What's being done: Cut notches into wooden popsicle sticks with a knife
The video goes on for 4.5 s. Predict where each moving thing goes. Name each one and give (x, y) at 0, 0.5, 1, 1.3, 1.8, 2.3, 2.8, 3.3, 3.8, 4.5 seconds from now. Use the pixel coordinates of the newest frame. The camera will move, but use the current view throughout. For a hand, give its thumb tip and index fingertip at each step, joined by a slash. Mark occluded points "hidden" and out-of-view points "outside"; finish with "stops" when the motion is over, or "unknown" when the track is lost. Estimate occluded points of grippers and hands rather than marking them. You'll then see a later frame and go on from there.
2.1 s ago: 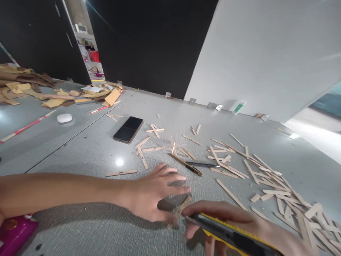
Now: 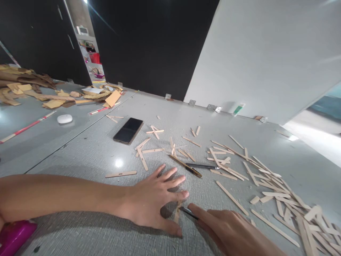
yellow and black utility knife: hidden (185, 209) (199, 221) (196, 215) (191, 213) (188, 212) (206, 229) (184, 211) (194, 228) (195, 219)
left hand: (179, 244)/(190, 194) (178, 248)/(190, 194) (178, 249)/(191, 196) (180, 247)/(191, 196) (179, 246)/(190, 195) (178, 244)/(190, 194) (179, 246)/(188, 201) (181, 240)/(189, 193) stops

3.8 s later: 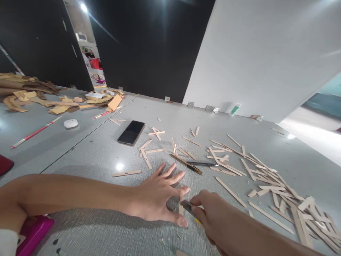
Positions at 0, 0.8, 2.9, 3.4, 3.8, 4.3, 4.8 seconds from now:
yellow and black utility knife: (197, 219) (198, 212) hidden (214, 199) (208, 199) (198, 198) (194, 197)
wooden popsicle stick: (181, 207) (181, 207) (191, 192) (177, 207) (180, 192) (182, 192) (179, 191)
left hand: (186, 231)/(190, 191) (186, 231)/(189, 189) (196, 193)/(186, 201) (172, 199)/(172, 201) (182, 223)/(191, 198) (179, 233)/(188, 201) (183, 225)/(192, 198)
right hand: (196, 211)/(194, 218) (211, 224)/(186, 200) unknown

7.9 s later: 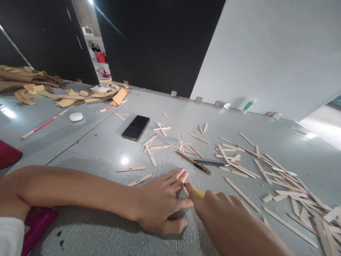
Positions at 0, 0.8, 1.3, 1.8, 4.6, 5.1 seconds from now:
yellow and black utility knife: (200, 194) (203, 198) (188, 184) (196, 190) hidden hidden
right hand: (200, 213)/(193, 214) (201, 216)/(183, 199) (201, 203)/(189, 199) (199, 190)/(187, 189) unknown

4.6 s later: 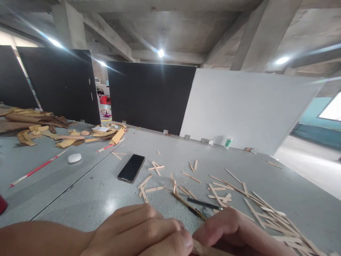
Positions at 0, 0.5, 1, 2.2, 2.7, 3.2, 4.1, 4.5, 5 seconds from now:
yellow and black utility knife: hidden hidden (225, 247) hidden hidden hidden hidden outside outside
wooden popsicle stick: hidden hidden (200, 241) outside outside outside outside stops

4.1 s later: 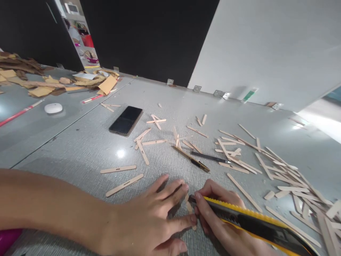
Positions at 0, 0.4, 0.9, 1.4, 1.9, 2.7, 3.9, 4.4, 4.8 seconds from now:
yellow and black utility knife: hidden (252, 225) (258, 231) (260, 231) (256, 238) (258, 235) (262, 239) (263, 239) (254, 253)
left hand: (185, 250)/(199, 218) (185, 251)/(198, 218) (185, 252)/(198, 217) (186, 255)/(198, 217) outside/(199, 217) (186, 255)/(199, 218) outside/(203, 218) outside/(200, 218) outside/(197, 220)

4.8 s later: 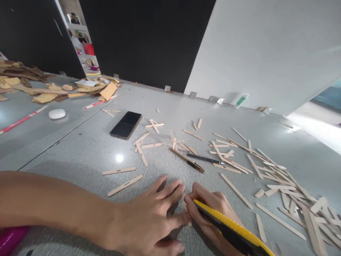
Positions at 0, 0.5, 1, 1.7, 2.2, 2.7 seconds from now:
yellow and black utility knife: (232, 229) (242, 219) (242, 218) (244, 225) (210, 220) (210, 208)
wooden popsicle stick: (187, 210) (187, 208) (187, 207) (186, 206) (182, 223) (205, 209)
gold and black pen: (188, 161) (188, 161) (188, 161) (188, 161) (188, 161) (179, 156)
left hand: (183, 252)/(193, 216) (184, 255)/(193, 216) (182, 254)/(197, 214) outside/(193, 216) (168, 211)/(171, 218) (191, 194)/(182, 208)
right hand: (186, 198)/(195, 210) (192, 193)/(200, 208) (191, 192)/(200, 209) (193, 190)/(199, 204) (212, 192)/(192, 179) (194, 161)/(187, 167)

